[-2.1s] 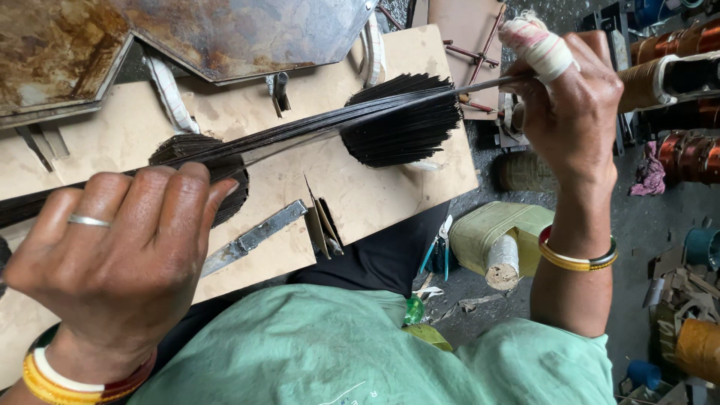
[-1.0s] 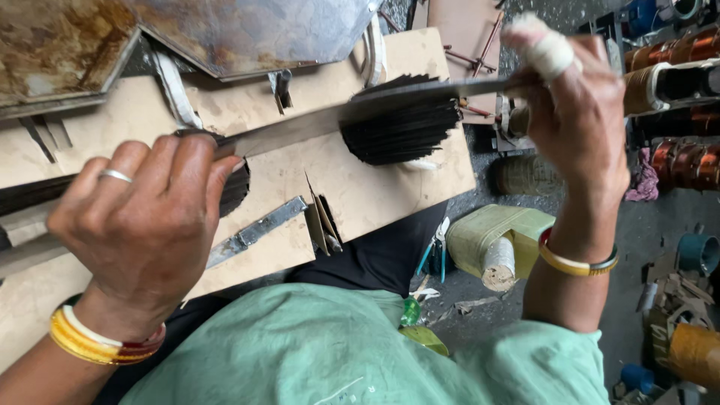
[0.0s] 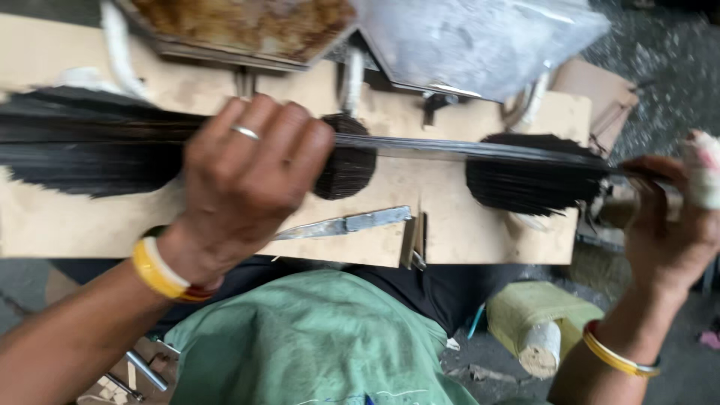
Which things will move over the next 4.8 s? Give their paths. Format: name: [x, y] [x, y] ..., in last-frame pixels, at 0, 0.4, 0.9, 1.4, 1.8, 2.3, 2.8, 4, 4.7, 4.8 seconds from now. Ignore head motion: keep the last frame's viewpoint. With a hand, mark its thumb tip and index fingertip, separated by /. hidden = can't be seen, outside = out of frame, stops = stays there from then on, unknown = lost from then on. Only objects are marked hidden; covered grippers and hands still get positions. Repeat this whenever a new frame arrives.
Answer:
metal knife: [347, 223] [347, 223] [347, 223] [347, 223] [347, 223] [336, 224] [406, 202] [430, 181] [412, 178] [413, 184]
thin dark steel lamination sheet: [338, 142] [324, 142] [323, 157] [320, 137] [307, 146] [317, 126] [321, 125] [322, 122] [318, 124] [317, 125]
left hand: [314, 127]/[302, 137] [289, 127]/[281, 140] [302, 138]/[292, 136] [300, 118]/[291, 123] [285, 124]/[283, 119] [287, 110]/[283, 112] [288, 104]/[285, 112] [285, 102]/[289, 104] [302, 120]/[289, 112] [305, 122]/[287, 114]
right hand: [648, 180]/[665, 147] [615, 170]/[619, 141] [611, 174]/[620, 144] [605, 169]/[606, 142] [516, 184]/[526, 161] [386, 241]/[366, 209] [469, 218]/[476, 204] [478, 199]/[489, 186] [458, 204]/[455, 205] [458, 210]/[453, 212]

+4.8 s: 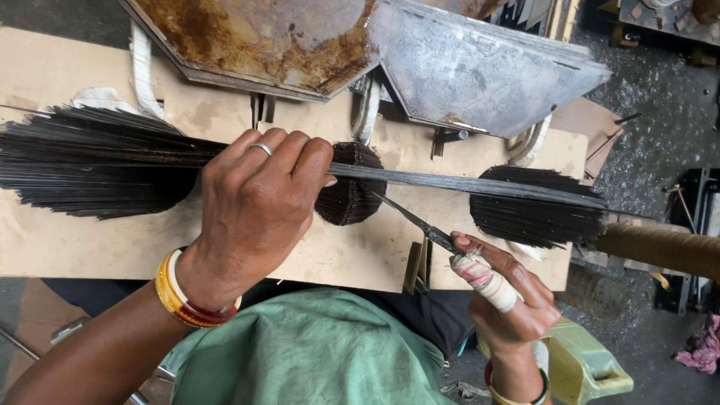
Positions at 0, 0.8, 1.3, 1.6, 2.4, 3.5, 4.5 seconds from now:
metal knife: [425, 227] [426, 226] [425, 220] [441, 264] [392, 254] stops
left hand: [327, 170]/[313, 165] [324, 178]/[309, 167] [320, 174]/[304, 166] [316, 180]/[304, 170] [302, 191]/[287, 126] [279, 195]/[291, 123] [245, 184]/[248, 152]
right hand: [467, 255]/[463, 259] [468, 251]/[460, 256] [478, 250]/[474, 247] [494, 299]/[497, 295] [504, 220]/[496, 154] [482, 213]/[456, 178] [481, 194]/[469, 171]

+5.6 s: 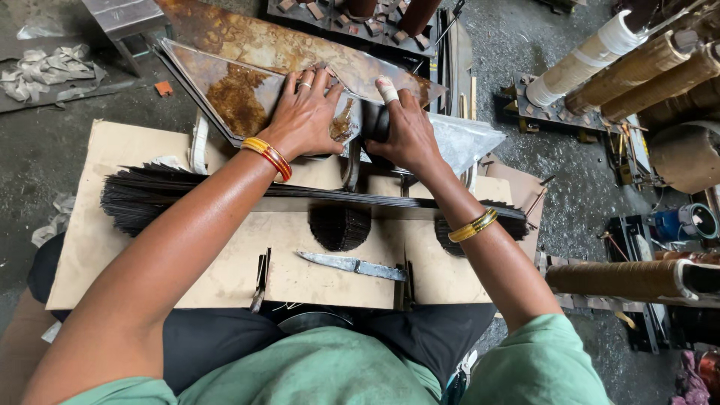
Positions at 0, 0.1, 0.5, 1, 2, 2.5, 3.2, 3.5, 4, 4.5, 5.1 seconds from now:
rust-stained notched steel lamination sheet: [349, 113] [353, 113] [353, 109] [343, 104] [305, 252] [310, 195] [291, 173] [301, 176] [292, 173] [291, 188] [302, 192]
left hand: [341, 153]/[338, 81] [341, 153]/[340, 82] [336, 163]/[343, 82] [339, 149]/[337, 77] [133, 250]/[143, 232] [46, 183]/[49, 181] [33, 147]/[10, 147] [26, 156]/[15, 154] [32, 159]/[29, 163] [53, 157]/[45, 173] [78, 207]/outside
right hand: [372, 148]/[384, 78] [373, 147]/[384, 80] [371, 149]/[379, 76] [370, 133]/[370, 72] [452, 274]/[443, 253] [409, 232]/[403, 206] [366, 196]/[357, 166] [376, 196]/[375, 182] [388, 210]/[385, 187] [398, 217]/[397, 202] [398, 218]/[397, 188]

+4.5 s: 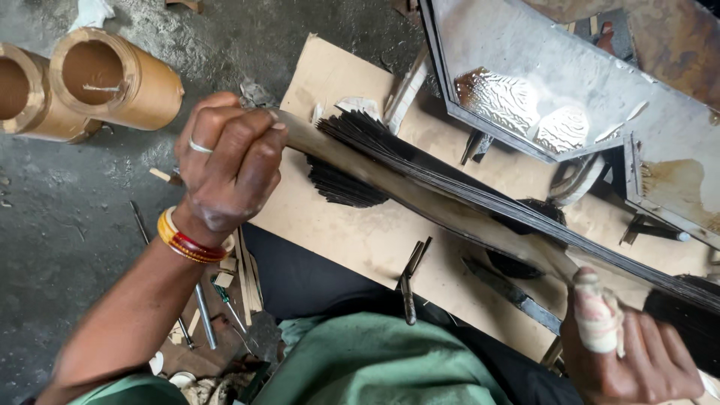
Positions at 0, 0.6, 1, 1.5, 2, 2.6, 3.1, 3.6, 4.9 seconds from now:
rust-stained notched steel lamination sheet: [501, 239] [523, 255] [526, 251] [529, 234] [525, 226] [529, 228] [527, 227] [523, 225] [520, 243]
left hand: [289, 107]/[278, 124] [292, 171]/[213, 141] [339, 153]/[315, 133] [345, 149]/[328, 138] [349, 154]/[332, 144] [347, 157]/[330, 140] [352, 159]/[336, 143] stops
right hand: [586, 304]/[599, 288] [593, 314]/[623, 283] [585, 325]/[622, 298] [578, 305]/[625, 278] [566, 296]/[611, 270] [566, 297]/[608, 274] [567, 294]/[600, 271] [564, 299]/[603, 274] [551, 312]/[583, 293]

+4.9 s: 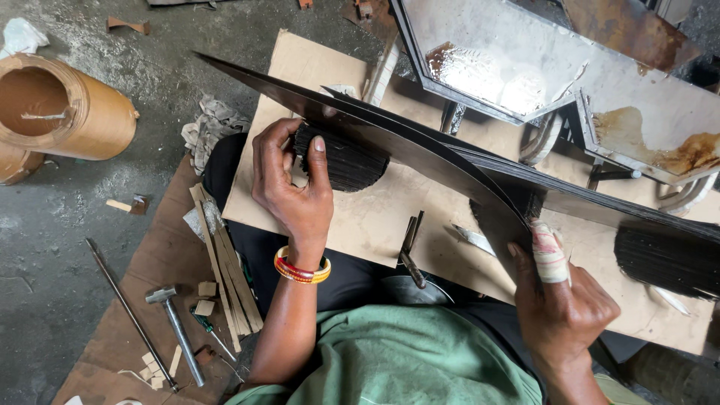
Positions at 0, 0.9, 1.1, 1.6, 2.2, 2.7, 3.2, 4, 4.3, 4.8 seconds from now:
rust-stained notched steel lamination sheet: [484, 194] [509, 182] [508, 172] [490, 177] [495, 188] [505, 186] [485, 189] [485, 189] [485, 189] hidden
shiny oily notched steel lamination sheet: [585, 65] [585, 65] [585, 65] [585, 65] [585, 65] [585, 65] [585, 65] [585, 65] [585, 65] [579, 79]
left hand: [316, 136]/[296, 121] [289, 115]/[278, 89] [279, 105]/[264, 91] [247, 131]/[239, 123] [361, 164]/[369, 119] [471, 176]/[468, 179] [413, 175]/[458, 112] [423, 188]/[477, 128] [480, 127]/[524, 32] [506, 114]/[548, 20]
right hand: [522, 251]/[545, 226] [536, 205]/[541, 169] [535, 201]/[554, 161] [558, 198]/[577, 174] [552, 206]/[581, 188] [561, 210]/[571, 195] [553, 220]/[602, 165] [543, 219]/[583, 180] [559, 168]/[603, 103] [530, 117]/[604, 27]

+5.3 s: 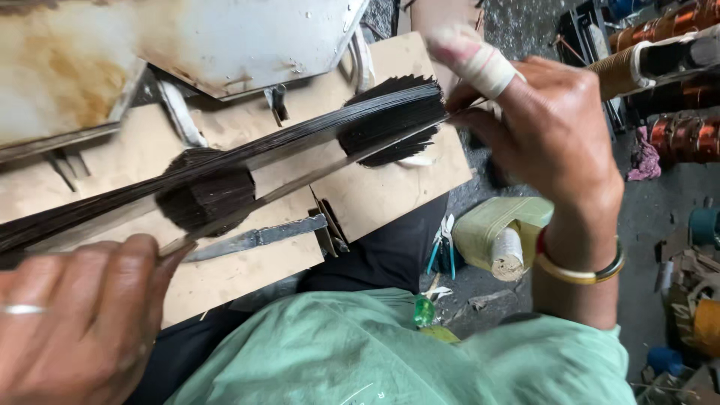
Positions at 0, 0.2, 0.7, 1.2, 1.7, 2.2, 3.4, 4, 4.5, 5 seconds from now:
metal knife: [254, 239] [254, 239] [254, 239] [254, 239] [254, 239] [254, 239] [254, 239] [254, 239] [279, 234] [294, 183]
shiny oily notched steel lamination sheet: [197, 234] [210, 187] [204, 177] [202, 182] [147, 188] [171, 227] [158, 227] [104, 238] [90, 180] [103, 166]
left hand: [163, 251]/[134, 244] [194, 216]/[153, 220] [194, 210]/[159, 206] [193, 204]/[180, 203] [148, 191]/[137, 198] [155, 221]/[145, 238] [160, 207]/[153, 218] [135, 191]/[133, 184] [140, 190]/[131, 205] [144, 182]/[137, 190]
right hand: [441, 104]/[441, 51] [457, 71]/[450, 43] [467, 69]/[451, 49] [471, 76]/[451, 57] [466, 89]/[481, 57] [478, 123]/[503, 77] [450, 111]/[464, 74] [372, 190]/[365, 174] [345, 245]/[324, 218] [369, 203]/[349, 184]

